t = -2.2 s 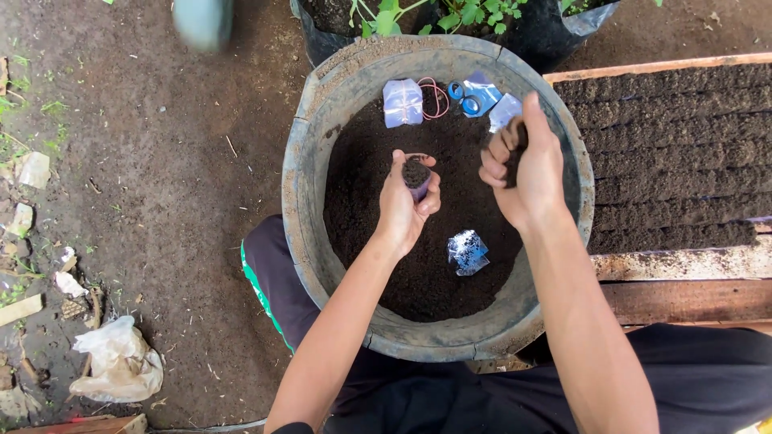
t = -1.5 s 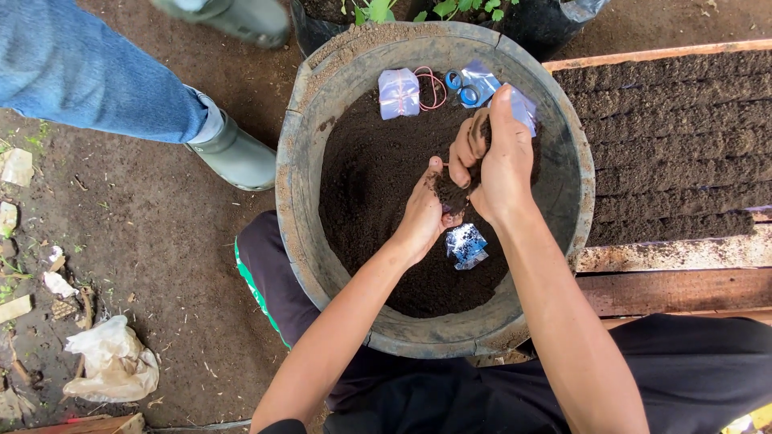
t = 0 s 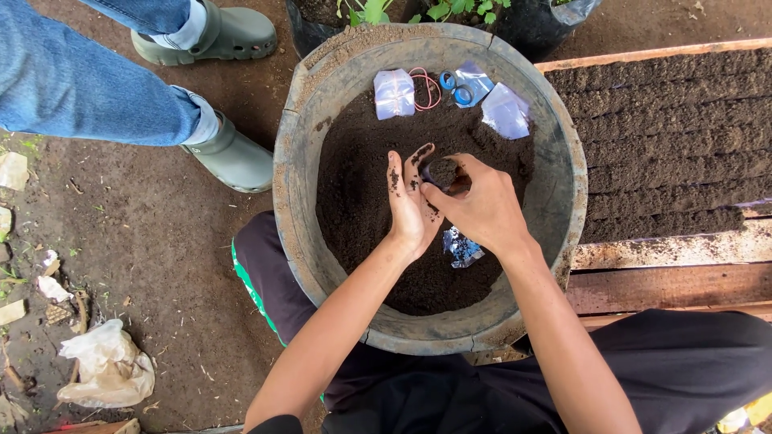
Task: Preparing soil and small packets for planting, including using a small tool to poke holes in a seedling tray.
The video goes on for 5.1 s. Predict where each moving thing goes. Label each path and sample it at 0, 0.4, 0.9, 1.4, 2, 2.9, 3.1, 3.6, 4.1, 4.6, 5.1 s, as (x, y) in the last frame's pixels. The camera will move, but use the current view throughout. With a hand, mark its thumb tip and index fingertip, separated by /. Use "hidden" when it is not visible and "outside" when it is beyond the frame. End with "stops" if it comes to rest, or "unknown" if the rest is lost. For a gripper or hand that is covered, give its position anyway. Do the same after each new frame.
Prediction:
small soil-filled plastic seedling bag: (443, 175) (445, 169) (450, 167) (517, 180) outside (756, 214) (747, 214) stops
small translucent plastic seedling bag: hidden hidden hidden hidden hidden hidden hidden (473, 242) (473, 228) (493, 211) (497, 211)
left hand: (388, 153)/(435, 142) (378, 157)/(427, 137) (381, 156)/(427, 135) (438, 161)/(422, 141) (446, 155)/(404, 109) (436, 148)/(394, 111) (433, 159)/(405, 122) (465, 228)/(473, 208) (467, 221)/(464, 226) (479, 201)/(480, 204) (496, 205)/(496, 205)
right hand: (421, 184)/(443, 165) (434, 171)/(443, 176) (436, 169)/(448, 167) (506, 184)/(520, 166) outside outside/(764, 212) outside/(749, 209) outside/(766, 211) outside (551, 206)/(545, 183) (503, 203)/(498, 232)

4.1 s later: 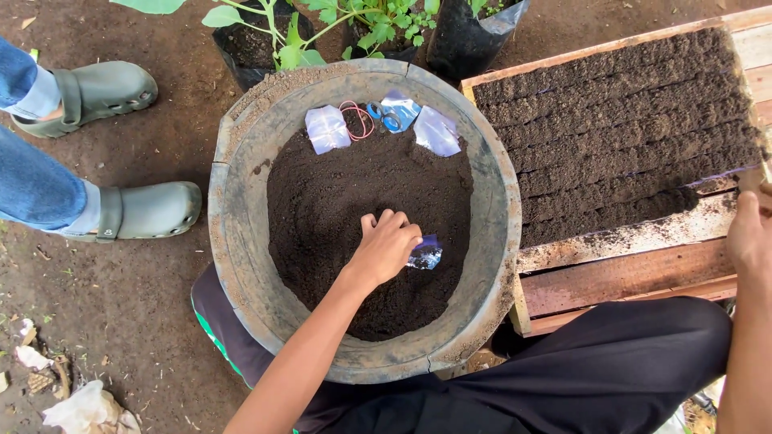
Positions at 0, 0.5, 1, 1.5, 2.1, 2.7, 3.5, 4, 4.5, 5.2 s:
small translucent plastic seedling bag: (423, 250) (431, 234) (428, 237) (427, 234) (414, 234) (406, 238) (381, 213) (363, 204) (355, 199) (384, 220)
left hand: (417, 243)/(416, 248) (418, 225)/(421, 228) (427, 231)/(429, 229) (421, 225)/(428, 227) (426, 235)/(428, 223) (416, 227)/(417, 222) (390, 207)/(380, 206) (394, 201)/(379, 192) (383, 197)/(368, 188) (407, 224)/(398, 211)
right hand: (745, 196)/(751, 186) (475, 226)/(469, 204) (433, 228)/(434, 256) (491, 222)/(458, 212) (460, 232)/(438, 213) (445, 229)/(421, 234) (443, 211)/(416, 217) (359, 325)/(369, 310) (400, 205)/(395, 246) (403, 120)/(396, 173)

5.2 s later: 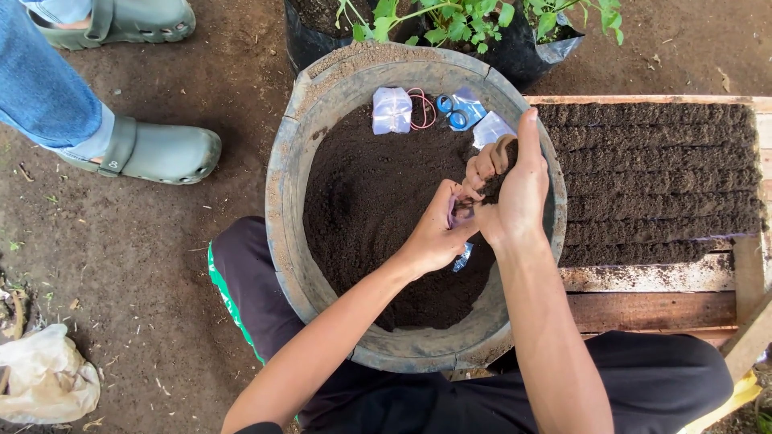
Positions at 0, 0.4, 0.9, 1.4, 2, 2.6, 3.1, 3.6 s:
small translucent plastic seedling bag: (460, 211) (459, 213) (460, 211) (458, 213) (461, 208) (452, 201) (473, 198) (688, 221)
left hand: (479, 220)/(470, 205) (479, 221)/(471, 207) (488, 219)/(475, 202) (489, 237)/(474, 206) (493, 233)/(473, 201) (422, 176)/(457, 187) (424, 179)/(459, 174) (461, 187)/(440, 158)
right hand: (535, 116)/(508, 167) (550, 116)/(512, 172) (546, 118)/(514, 180) (540, 125)/(503, 184) (562, 140)/(492, 185) (442, 215)/(461, 186) (460, 200)/(472, 185) (667, 219)/(682, 213)

